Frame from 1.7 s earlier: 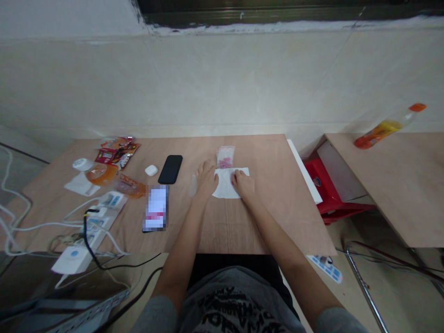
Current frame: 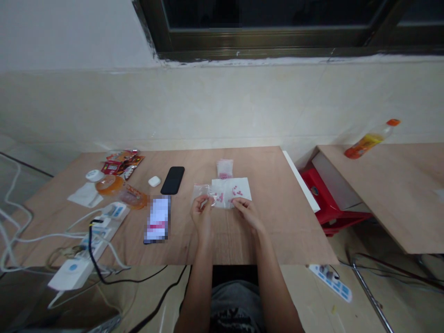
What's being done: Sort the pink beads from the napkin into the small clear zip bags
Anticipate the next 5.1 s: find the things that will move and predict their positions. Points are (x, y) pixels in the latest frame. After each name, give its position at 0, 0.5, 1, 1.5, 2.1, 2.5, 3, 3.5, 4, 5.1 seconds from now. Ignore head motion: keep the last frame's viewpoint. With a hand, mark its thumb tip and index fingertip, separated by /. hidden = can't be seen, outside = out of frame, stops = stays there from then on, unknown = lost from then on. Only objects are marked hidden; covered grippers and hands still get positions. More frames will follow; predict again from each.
small clear zip bag for pink beads: (221, 197) (224, 204) (229, 212) (230, 209) stops
left hand: (212, 198)/(207, 197) (217, 202)/(215, 200) (228, 206)/(230, 210) (229, 206)/(231, 212) (228, 206)/(231, 213) (230, 209)/(232, 215) (228, 207)/(231, 214) (230, 205)/(228, 212) (225, 202)/(226, 210) (224, 204)/(225, 198)
right hand: (233, 201)/(230, 205) (232, 206)/(232, 210) (229, 210)/(230, 215) (230, 211)/(232, 216) (232, 208)/(230, 210) (234, 207)/(234, 210) (235, 203)/(233, 204) (235, 201)/(232, 207) (236, 201)/(237, 206) (235, 196)/(233, 204)

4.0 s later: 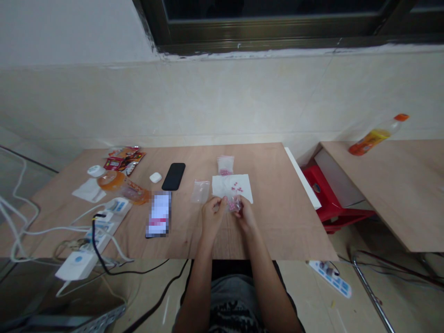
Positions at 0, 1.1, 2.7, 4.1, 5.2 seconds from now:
small clear zip bag for pink beads: (233, 203) (231, 203) (231, 204) (201, 187) (200, 191)
left hand: (225, 198)/(226, 206) (224, 200)/(226, 195) (222, 201)/(226, 196) (211, 196)/(197, 188) (227, 183)/(228, 174)
right hand: (237, 198)/(237, 203) (236, 193)/(233, 201) (235, 193)/(234, 204) (234, 180)/(235, 183) (234, 181)/(235, 182)

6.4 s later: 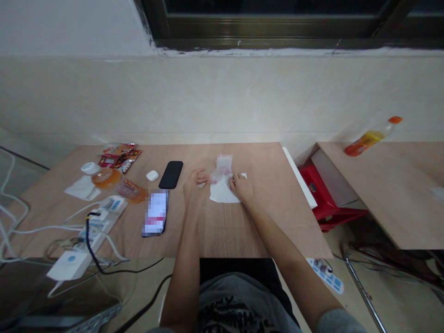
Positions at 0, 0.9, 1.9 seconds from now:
small clear zip bag for pink beads: (217, 176) (220, 185) (223, 186)
left hand: (209, 179)/(205, 170) (210, 186)/(203, 175) (230, 198)/(230, 194)
right hand: (231, 179)/(233, 179) (232, 192)/(228, 199) (230, 198)/(231, 202)

